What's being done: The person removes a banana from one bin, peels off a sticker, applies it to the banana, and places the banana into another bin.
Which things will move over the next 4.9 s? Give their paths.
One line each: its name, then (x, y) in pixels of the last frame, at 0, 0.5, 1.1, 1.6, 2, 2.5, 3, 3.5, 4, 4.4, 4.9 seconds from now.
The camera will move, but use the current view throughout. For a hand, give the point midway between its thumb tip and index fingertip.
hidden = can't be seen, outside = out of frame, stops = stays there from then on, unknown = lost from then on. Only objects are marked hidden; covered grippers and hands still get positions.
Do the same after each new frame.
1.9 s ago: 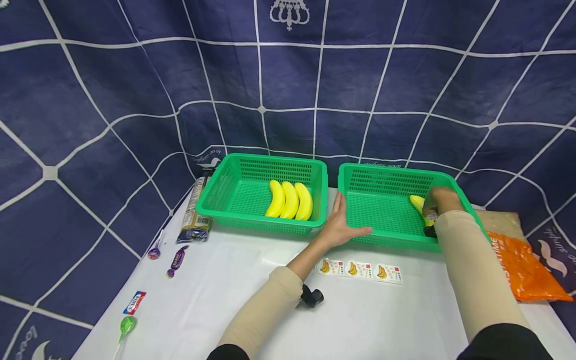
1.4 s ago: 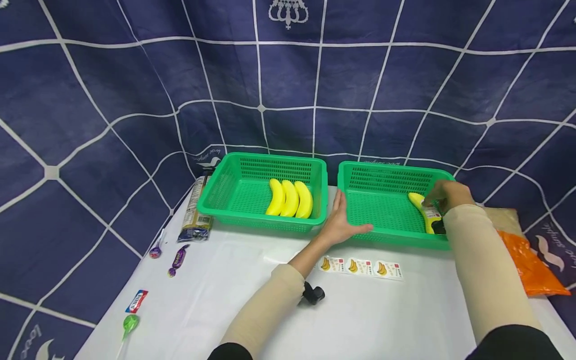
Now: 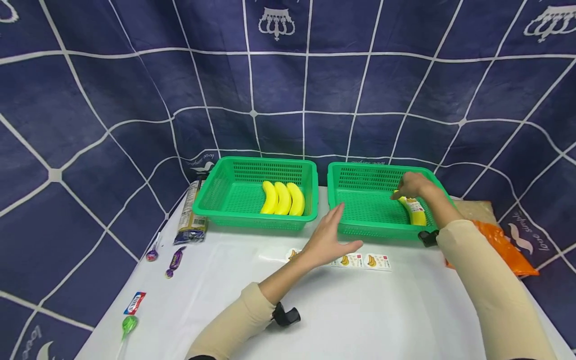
left hand: (349, 221) (279, 204) (206, 196) (203, 197) unknown
right hand: (395, 196) (390, 202) (387, 208) (384, 210) (364, 202) (322, 193) (288, 182) (273, 177) (269, 177) (268, 187) (262, 195)

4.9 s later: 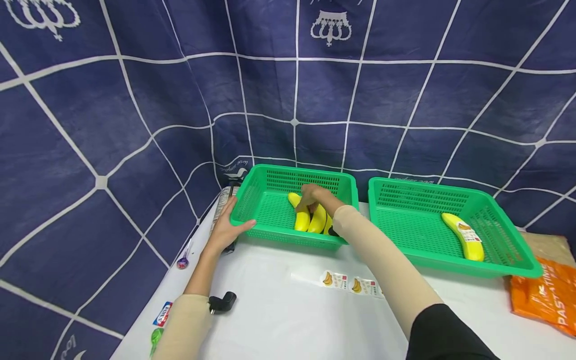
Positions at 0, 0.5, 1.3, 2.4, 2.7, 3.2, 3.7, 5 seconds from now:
yellow banana: (301, 212) (300, 212) (302, 210) (333, 202) (353, 209) (376, 248) (379, 297) (381, 339)
right hand: (297, 207) (294, 208) (298, 205) (331, 194) (349, 206) (370, 247) (374, 288) (377, 337)

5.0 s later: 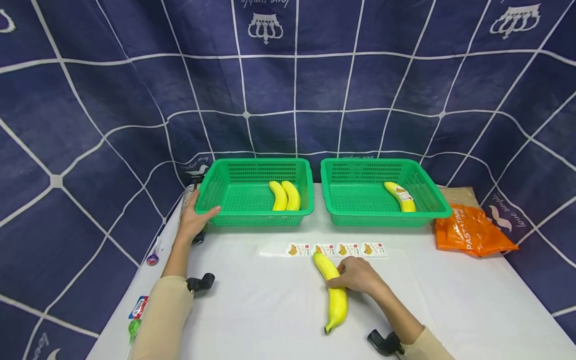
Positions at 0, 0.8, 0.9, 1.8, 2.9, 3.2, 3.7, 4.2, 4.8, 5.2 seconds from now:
left hand: (200, 197) (251, 222) (267, 231) (286, 262) (283, 261) stops
right hand: (331, 287) (331, 288) (331, 288) (330, 287) (291, 247) (281, 246) stops

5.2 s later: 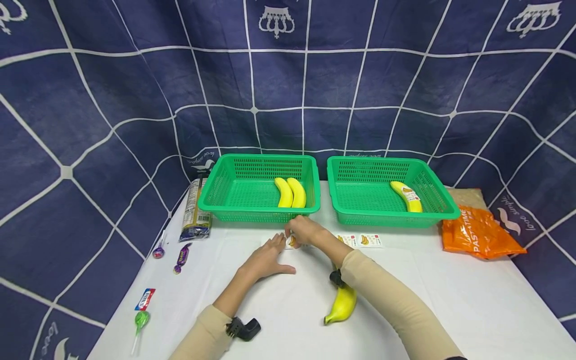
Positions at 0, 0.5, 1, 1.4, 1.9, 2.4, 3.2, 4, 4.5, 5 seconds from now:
white sticker with banana picture: (296, 242) (297, 242) (298, 244) (302, 243) (323, 243) (330, 244) (338, 253) (349, 264) (352, 274) (353, 275)
left hand: (287, 257) (287, 257) (287, 257) (286, 256) (286, 254) (305, 261) (343, 282) (343, 282) unknown
right hand: (288, 246) (289, 244) (293, 243) (296, 242) (317, 238) (325, 238) (334, 246) (349, 257) (352, 267) (352, 269)

